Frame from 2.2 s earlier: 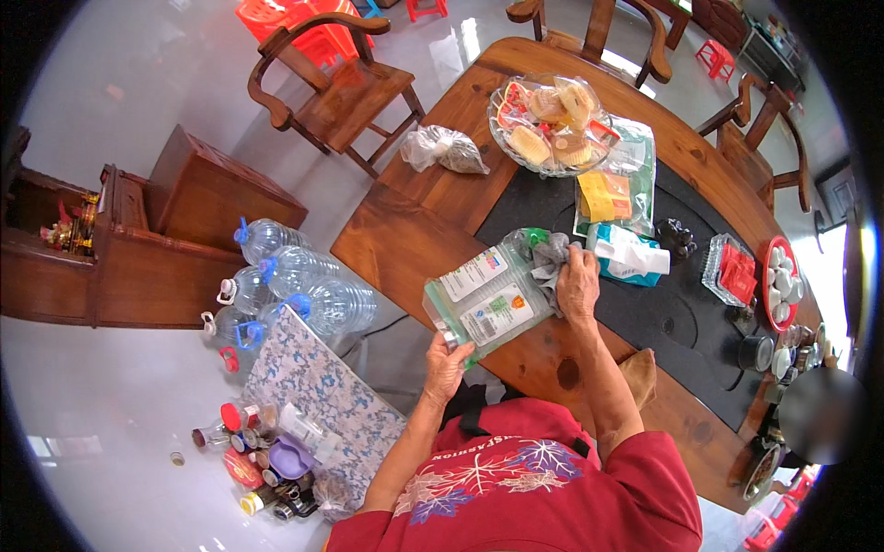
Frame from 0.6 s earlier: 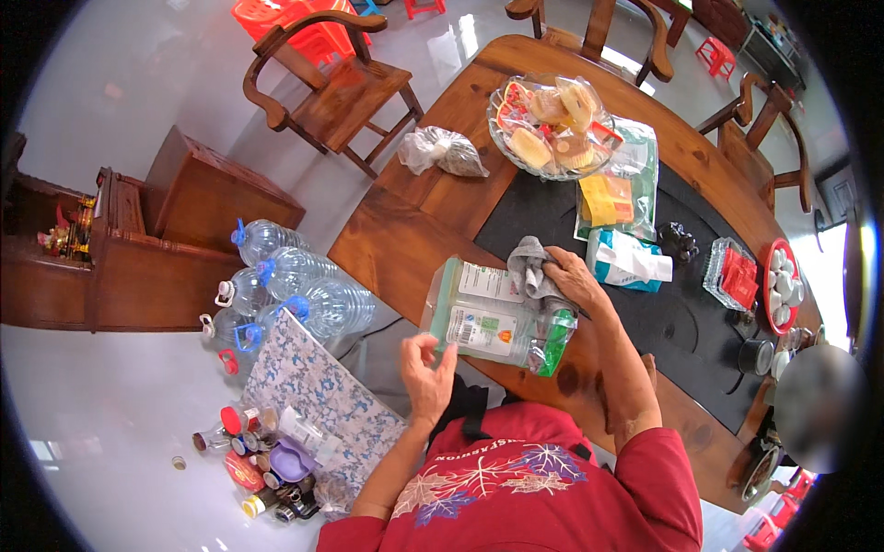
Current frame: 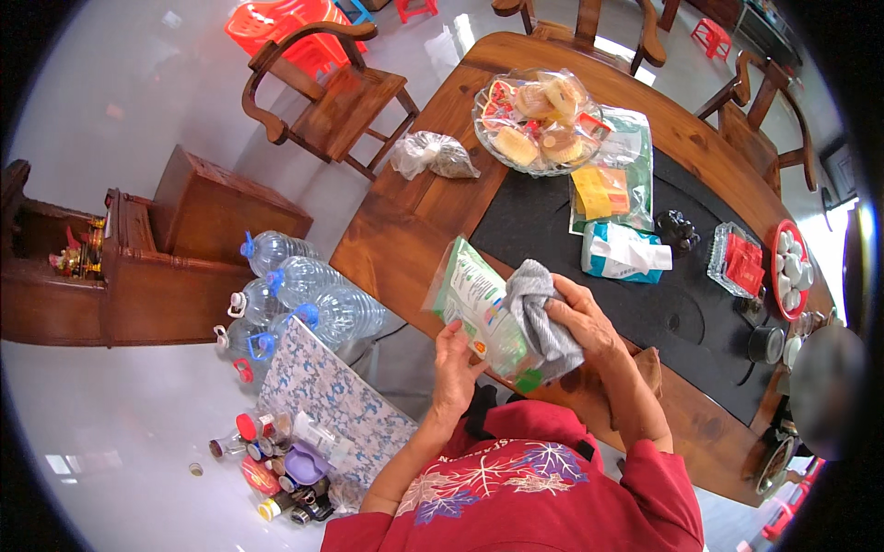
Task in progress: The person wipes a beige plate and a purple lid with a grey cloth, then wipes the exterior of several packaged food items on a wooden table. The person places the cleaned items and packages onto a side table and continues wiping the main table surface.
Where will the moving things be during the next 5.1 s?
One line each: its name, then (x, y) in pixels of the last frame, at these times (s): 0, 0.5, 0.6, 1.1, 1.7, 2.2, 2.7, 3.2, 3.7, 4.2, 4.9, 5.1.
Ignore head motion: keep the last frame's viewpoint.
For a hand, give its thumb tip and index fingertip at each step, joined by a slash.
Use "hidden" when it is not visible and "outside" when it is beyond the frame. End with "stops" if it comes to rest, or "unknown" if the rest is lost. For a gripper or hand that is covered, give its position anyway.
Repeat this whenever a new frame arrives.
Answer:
green and white plastic packet: (486, 315) (479, 319) (476, 316) (456, 347) (473, 349) (465, 315) (463, 317) (462, 342) (479, 344) (492, 353) (491, 353) (500, 361)
grey cloth: (541, 317) (483, 375) (485, 375) (468, 305) (492, 284) (440, 338) (514, 291) (517, 273) (528, 275) (563, 291) (535, 289) (495, 303)
left hand: (457, 335)/(464, 323) (440, 337)/(459, 314) (443, 337)/(455, 317) (461, 362)/(445, 334) (461, 367)/(459, 337) (445, 340)/(447, 321) (444, 342)/(452, 317) (430, 362)/(456, 346) (441, 364)/(471, 349) (458, 375)/(482, 353) (469, 371)/(478, 341) (484, 376)/(484, 337)
right hand: (543, 306)/(528, 286) (497, 362)/(480, 338) (501, 354)/(484, 328) (480, 327)/(483, 284) (510, 294)/(495, 270) (462, 349)/(443, 328) (521, 299)/(514, 273) (536, 278)/(525, 250) (544, 282)/(543, 250) (547, 308)/(554, 267) (541, 309)/(548, 270) (510, 322)/(502, 289)

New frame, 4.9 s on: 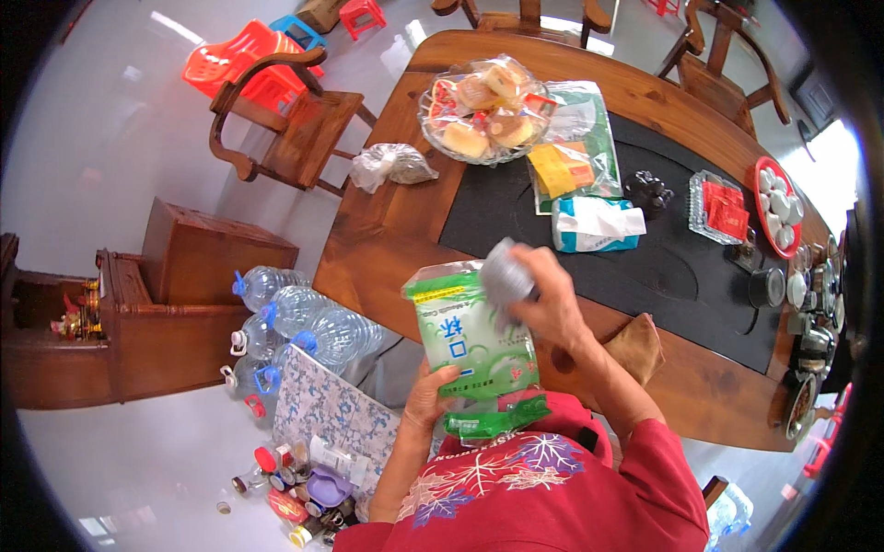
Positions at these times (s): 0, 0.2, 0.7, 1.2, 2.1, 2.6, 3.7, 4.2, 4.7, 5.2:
green and white plastic packet: (477, 348) (482, 355) (475, 351) (435, 314) (353, 325) (316, 352) (320, 460) (343, 482) (343, 477) (343, 469)
grey cloth: (504, 276) (468, 297) (446, 259) (495, 283) (508, 338) (476, 318) (417, 313) (418, 306) (425, 307) (419, 322)
left hand: (457, 369)/(462, 338) (472, 372)/(468, 333) (471, 366)/(463, 328) (435, 334)/(424, 308) (374, 340)/(371, 320) (355, 358)/(341, 347) (349, 457)/(354, 451) (376, 467)/(383, 457) (369, 459)/(372, 451) (374, 464)/(387, 441)
right hand: (515, 295)/(513, 255) (488, 314)/(471, 282) (468, 282)/(446, 254) (511, 303)/(493, 274) (526, 341)/(495, 319) (476, 321)/(461, 300) (423, 309)/(401, 298) (427, 308)/(408, 294) (437, 308)/(411, 295) (433, 324)/(409, 313)

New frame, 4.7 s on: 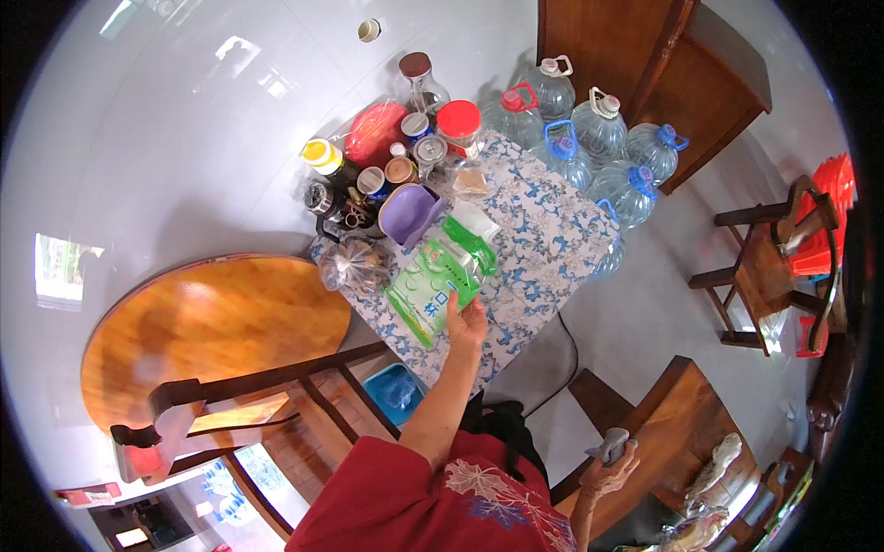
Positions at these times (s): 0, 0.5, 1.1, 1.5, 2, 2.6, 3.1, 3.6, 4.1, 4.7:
grey cloth: (612, 446) (605, 445) (623, 427) (640, 478) (608, 482) (616, 487) (672, 473) (638, 492) (680, 502) (637, 519)
clear bag of dried leaves: (716, 469) (716, 469) (716, 469) (716, 469) (704, 462) (681, 451) (640, 469) (673, 460) (640, 482) (675, 496)
left hand: (451, 288)/(458, 287) (437, 283)/(463, 296) (536, 303)/(532, 306) (671, 407)/(677, 393) (700, 458)/(726, 451) (671, 459)/(691, 432) (623, 473)/(659, 452) (670, 447)/(672, 450) (673, 467)/(673, 465) (679, 474)/(667, 486)
right hand: (605, 455)/(629, 442) (596, 455)/(618, 443) (608, 440)/(637, 436) (624, 488)/(647, 492) (588, 485)/(618, 492) (602, 495)/(627, 498) (659, 483)/(682, 477) (617, 502)/(647, 496) (667, 508)/(693, 502) (619, 522)/(646, 524)

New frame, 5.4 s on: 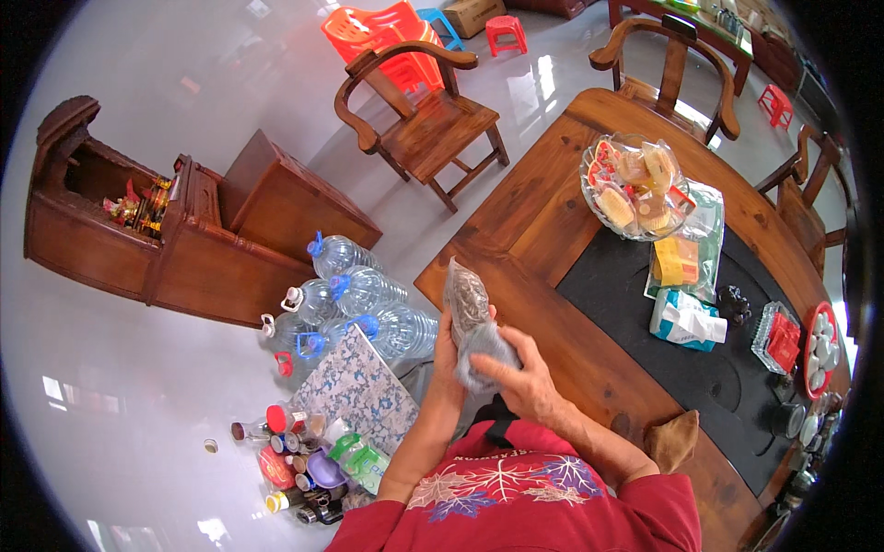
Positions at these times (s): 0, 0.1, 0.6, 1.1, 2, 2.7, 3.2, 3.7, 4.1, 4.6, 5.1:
grey cloth: (483, 359) (488, 377) (497, 359) (504, 298) (479, 341) (515, 385) (501, 402) (525, 316) (518, 347) (520, 336) (542, 382)
clear bag of dried leaves: (467, 301) (469, 310) (469, 312) (500, 346) (488, 369) (462, 349) (467, 347) (505, 388) (501, 348) (500, 346) (472, 362)
left hand: (448, 307)/(475, 298) (455, 312)/(477, 304) (449, 318)/(456, 306) (467, 319)/(497, 308) (462, 341)/(498, 329) (431, 334)/(470, 323) (441, 337)/(485, 328) (490, 362)/(520, 358) (475, 329)/(517, 322) (464, 331)/(499, 314) (436, 346)/(472, 323)
right hand: (503, 375)/(479, 356) (510, 384)/(483, 370) (520, 378)/(492, 362) (510, 327)/(505, 283) (498, 352)/(479, 323) (530, 402)/(505, 380) (526, 415)/(495, 399) (543, 340)/(528, 310) (539, 370)/(519, 339) (523, 345)/(512, 327) (551, 387)/(531, 371)

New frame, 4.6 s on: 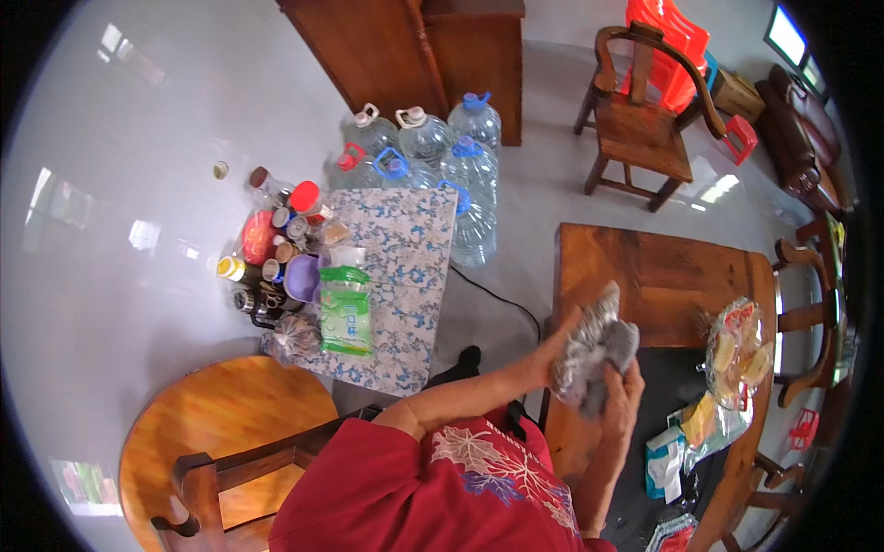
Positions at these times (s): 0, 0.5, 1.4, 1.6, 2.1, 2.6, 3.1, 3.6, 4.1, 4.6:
grey cloth: (612, 359) (593, 407) (569, 384) (555, 381) (560, 376) (574, 352) (566, 311) (616, 435) (600, 317) (590, 375)
clear bag of dried leaves: (583, 345) (551, 333) (387, 302) (333, 338) (322, 336) (317, 339) hidden hidden hidden hidden
left hand: (573, 306)/(607, 324) (540, 292)/(583, 306) (372, 285)/(388, 285) (316, 321)/(323, 322) (319, 326)/(311, 333) (300, 316)/(286, 330) (311, 235)/(299, 231) (422, 215)/(423, 208) (520, 282)/(524, 278) (556, 330)/(559, 326)
right hand: (609, 367)/(612, 346) (594, 417)/(594, 392) (578, 394)/(573, 366) (568, 390)/(561, 364) (568, 387)/(565, 361) (573, 366)/(587, 340) (560, 334)/(577, 312) (600, 435)/(625, 438) (595, 335)/(618, 319) (576, 391)/(598, 374)

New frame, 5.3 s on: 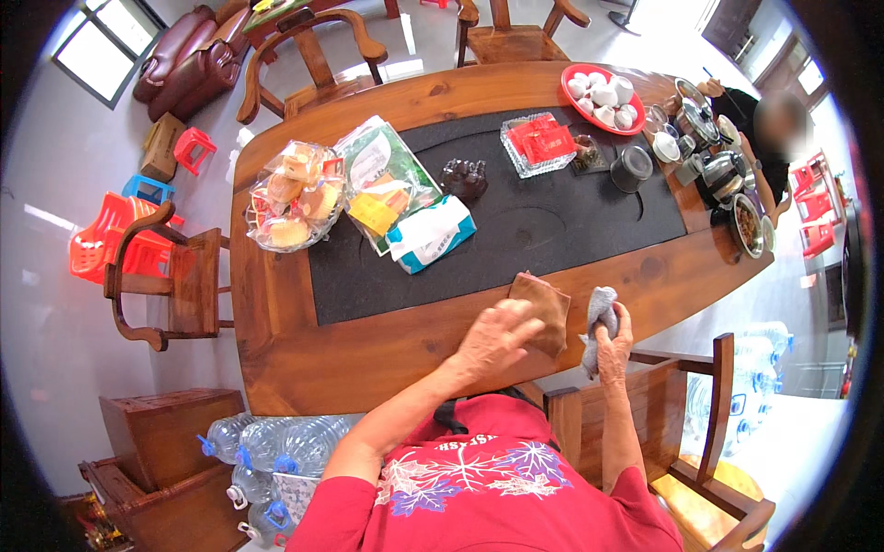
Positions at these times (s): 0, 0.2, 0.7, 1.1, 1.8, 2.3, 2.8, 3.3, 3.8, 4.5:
grey cloth: (599, 320) (571, 304) (470, 282) (606, 265) (507, 294) (341, 349) (346, 347) (346, 347) (346, 347) (294, 298)
brown cloth: (541, 309) (529, 314) (335, 371) (330, 362) (261, 366) (236, 352) (285, 369) (552, 290) (587, 264) (587, 264)
left hand: (519, 347)/(533, 321) (512, 341)/(528, 328) (357, 391)/(341, 380) (347, 372)/(335, 368) (248, 362)/(253, 352) (234, 364)/(232, 350) (275, 386)/(285, 359) (313, 361)/(303, 351) (323, 360)/(304, 338) (269, 361)/(247, 347)
right hand: (597, 326)/(607, 303) (575, 311)/(584, 283) (488, 291)/(479, 269) (606, 277)/(618, 255) (502, 315)/(514, 287) (312, 366)/(309, 325) (303, 365)/(314, 340) (571, 292)/(593, 271) (420, 341)/(411, 313) (315, 320)/(299, 309)

